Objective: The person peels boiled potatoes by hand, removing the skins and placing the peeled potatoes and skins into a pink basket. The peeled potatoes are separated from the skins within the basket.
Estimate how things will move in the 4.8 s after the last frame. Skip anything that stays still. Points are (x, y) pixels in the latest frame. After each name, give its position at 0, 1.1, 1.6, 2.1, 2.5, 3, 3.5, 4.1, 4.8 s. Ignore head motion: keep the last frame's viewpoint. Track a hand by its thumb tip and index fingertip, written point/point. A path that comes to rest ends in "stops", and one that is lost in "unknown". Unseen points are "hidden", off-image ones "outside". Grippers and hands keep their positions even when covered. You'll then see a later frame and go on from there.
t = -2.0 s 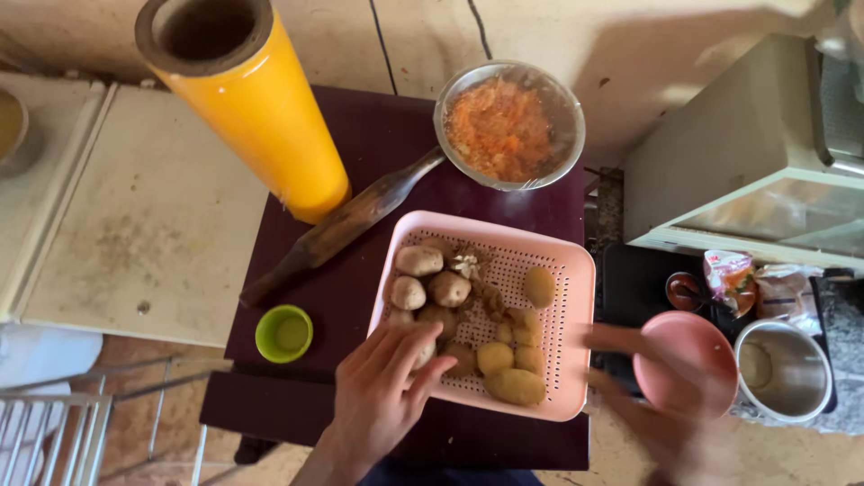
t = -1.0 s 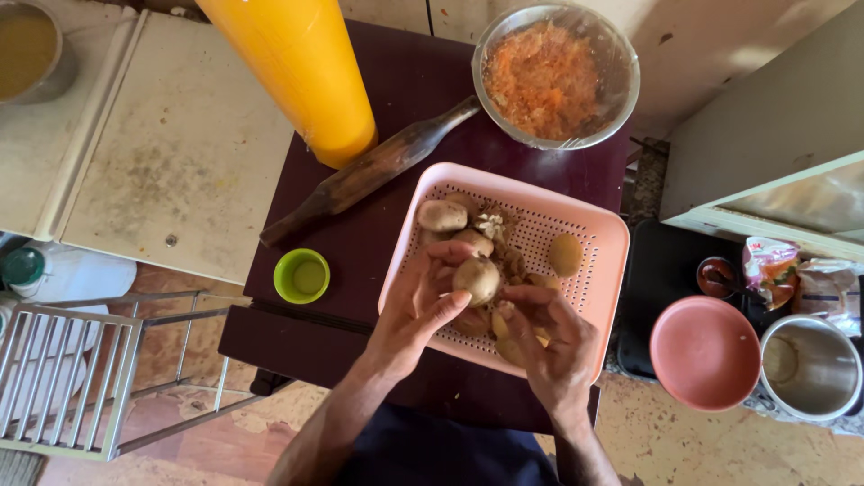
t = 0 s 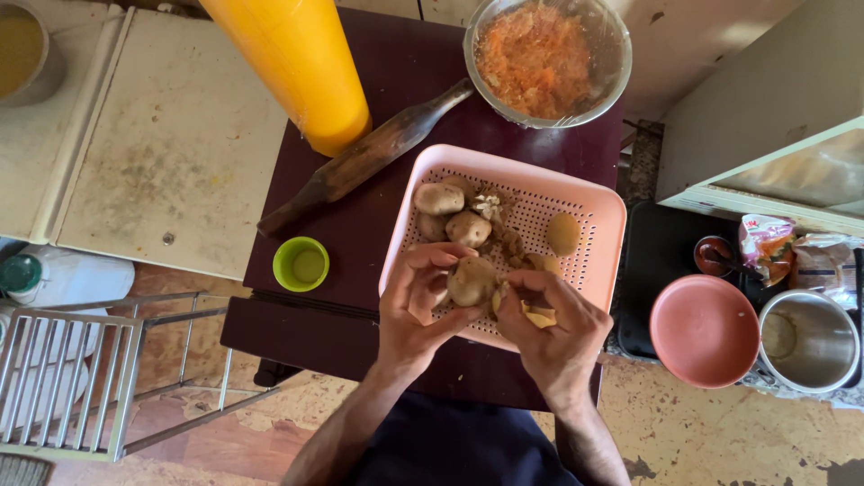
round boiled potato: (471, 282) (459, 288) (455, 299) (463, 290) (468, 294) (456, 303) (459, 294) stops
bunch of thin potato peel strips: hidden hidden (536, 258) (533, 262) (530, 265) (526, 268) (514, 282) (499, 299) (489, 278)
left hand: (482, 318)/(452, 261) (480, 312)/(456, 271) (453, 326)/(449, 271) (457, 302)/(459, 278) (457, 301)/(464, 282) (465, 333)/(457, 279) (450, 298)/(455, 288) (472, 319)/(450, 276) (479, 324)/(465, 267)
right hand: (508, 290)/(514, 278) (502, 293)/(501, 272) (552, 267)/(558, 252) (497, 304)/(498, 285) (500, 301)/(500, 286) (536, 280)/(535, 268) (492, 310)/(493, 292) (506, 306)/(509, 293) (502, 305)/(501, 284)

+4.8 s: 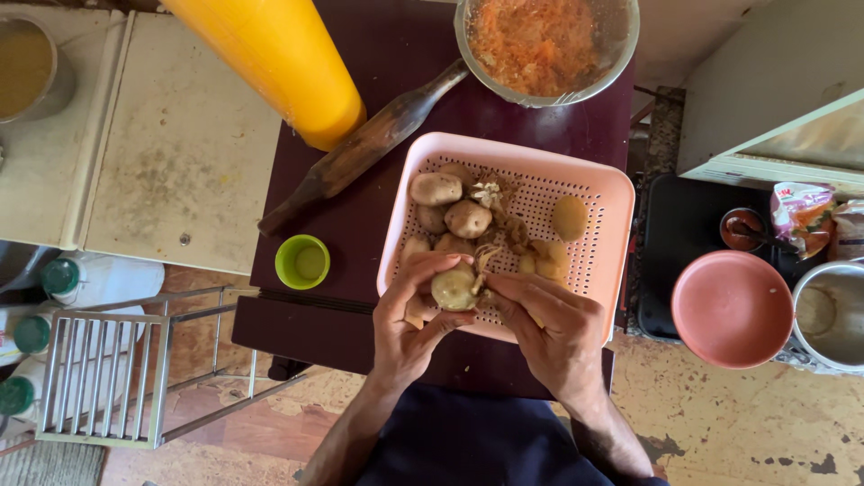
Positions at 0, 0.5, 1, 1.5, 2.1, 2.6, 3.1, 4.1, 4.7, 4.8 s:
bunch of thin potato peel strips: (485, 270) (485, 274) (538, 260) (491, 274) (496, 274) (517, 274) (501, 283) (522, 265) (486, 274) (489, 274)
left hand: (476, 318)/(458, 260) (473, 317)/(460, 257) (440, 314)/(454, 253) (475, 320)/(461, 253) (478, 328)/(464, 249) (456, 324)/(464, 271) (465, 316)/(464, 258) (453, 316)/(455, 262) (481, 318)/(440, 283) (484, 322)/(443, 286)
right hand: (499, 297)/(497, 275) (494, 295)/(502, 277) (551, 268)/(550, 249) (499, 295)/(503, 274) (504, 288)/(510, 273) (522, 291)/(523, 266) (515, 292)/(513, 280) (532, 277)/(527, 270) (493, 301)/(501, 285) (497, 300)/(503, 285)

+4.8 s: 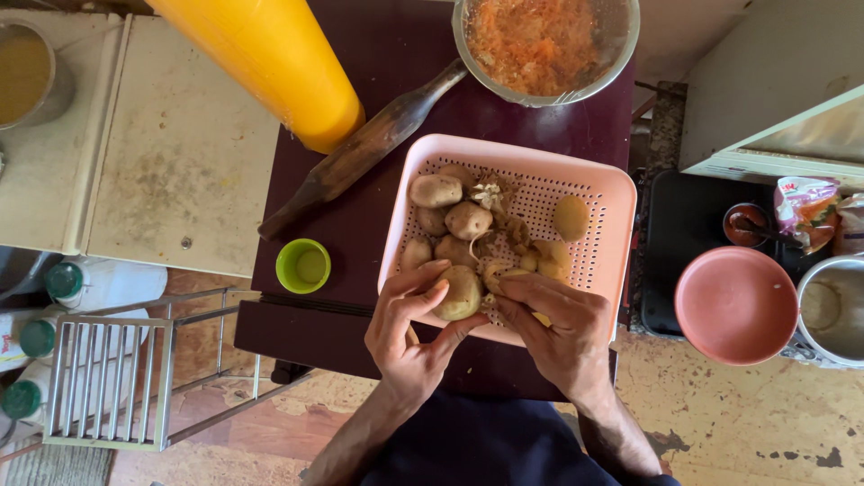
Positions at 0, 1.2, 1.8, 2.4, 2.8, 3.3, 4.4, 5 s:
bunch of thin potato peel strips: (491, 274) (531, 256) (502, 263) (501, 264) (497, 271) (497, 276) (493, 273) (527, 254)
left hand: (486, 322)/(445, 286) (432, 286)/(462, 248) (447, 301)/(461, 259) (441, 286)/(470, 248) (452, 300)/(462, 256) (462, 306)/(465, 243) (469, 304)/(450, 262) (446, 304)/(463, 248)
right hand: (499, 300)/(505, 285) (544, 269)/(551, 251) (508, 296)/(512, 275) (511, 285)/(513, 271) (504, 296)/(508, 276) (504, 298)/(510, 275) (507, 296)/(507, 276) (537, 275)/(536, 259)

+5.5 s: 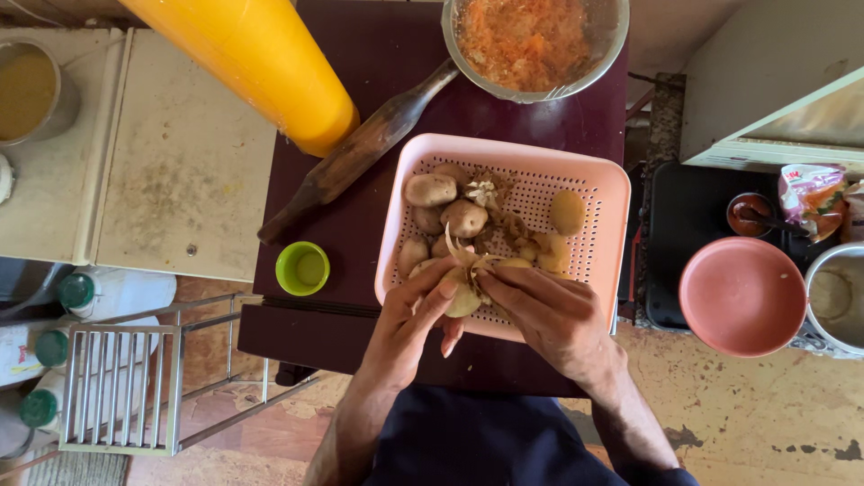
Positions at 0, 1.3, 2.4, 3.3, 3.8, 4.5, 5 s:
round boiled potato: (460, 293) (468, 293) (472, 291) (472, 304) (477, 289) (567, 321) (567, 321)
small clump of brown potato skins: (512, 225) (512, 225) (512, 225) (512, 225) (512, 225) (507, 226) (500, 198)
bunch of thin potato peel strips: (471, 266) (512, 257) (513, 264) (500, 280) (558, 267) (573, 216) (584, 202)
left hand: (447, 286)/(472, 260) (475, 318)/(472, 277) (480, 321)/(458, 278) (481, 316)/(475, 313) (481, 319)/(464, 270) (515, 276)/(540, 250) (515, 214)/(511, 211)
right hand: (498, 298)/(486, 273) (527, 282)/(527, 265) (527, 293)/(528, 268) (519, 307)/(519, 287) (571, 281)/(563, 257) (588, 233)/(593, 219) (591, 219)/(599, 205)

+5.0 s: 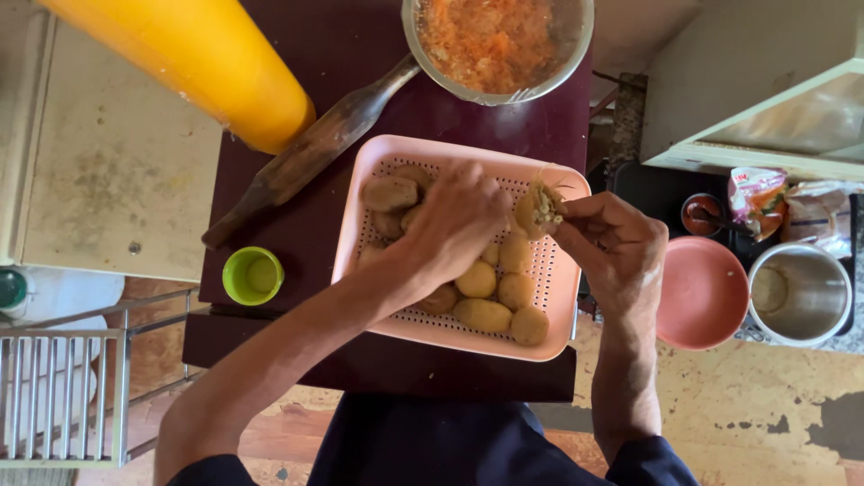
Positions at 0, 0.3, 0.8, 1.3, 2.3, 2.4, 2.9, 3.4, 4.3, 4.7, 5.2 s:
oval brown boiled potato: (437, 298) (437, 298) (437, 298) (436, 296) (433, 290) (432, 290) (428, 288) (425, 290) (432, 291) (428, 289) (421, 282)
small clump of brown potato skins: (463, 197) (460, 180) hidden hidden (452, 182) stops
bunch of thin potato peel strips: (545, 205) (530, 209) (455, 175) (453, 177) (465, 178) stops
left hand: (479, 212)/(476, 209) (442, 174)/(446, 168) (413, 244)/(427, 210) (433, 292)/(450, 276) (457, 307)/(427, 251) (459, 307)/(428, 253) (450, 307)/(426, 265) (451, 321)/(416, 260) (459, 317)/(429, 263) (425, 314)/(429, 252) (412, 292)/(413, 258)
right hand: (553, 222)/(561, 208) (538, 220)/(546, 206) (472, 208)/(465, 181) (455, 207)/(456, 187) (464, 292)/(466, 273) (463, 291)/(466, 272) (460, 291)/(465, 279) (512, 266)/(510, 254) (470, 295)/(478, 283) (473, 298)/(475, 285) (464, 292)/(466, 273)

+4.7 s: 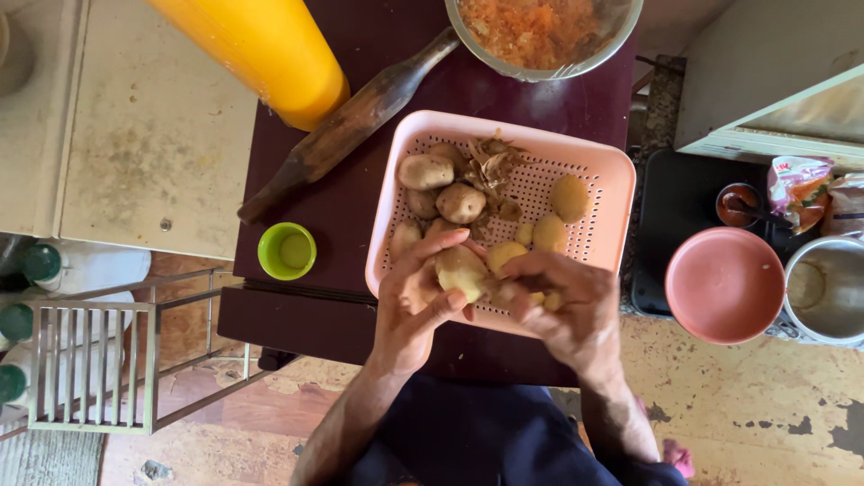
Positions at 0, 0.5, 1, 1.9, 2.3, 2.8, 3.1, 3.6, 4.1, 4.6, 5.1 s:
oval brown boiled potato: (462, 273) (454, 266) (451, 266) (467, 279) (458, 277) (462, 282) (474, 277) (470, 291) (459, 283) (472, 286) (468, 276)
left hand: (461, 297)/(462, 235) (448, 275)/(446, 242) (462, 288)/(439, 245) (484, 314)/(466, 243) (484, 311)/(449, 242) (492, 314)/(459, 248) (497, 316)/(470, 238) (480, 338)/(481, 257) (494, 309)/(449, 258) (498, 326)/(474, 252) (441, 301)/(467, 248)
right hand: (506, 284)/(508, 270) (497, 277)/(501, 257) (486, 287)/(492, 261) (555, 251)/(550, 240) (499, 291)/(503, 270) (506, 294)/(511, 271) (515, 285)/(524, 273) (553, 259)/(556, 242) (493, 301)/(495, 271) (506, 296)/(512, 281) (586, 242)/(593, 226)

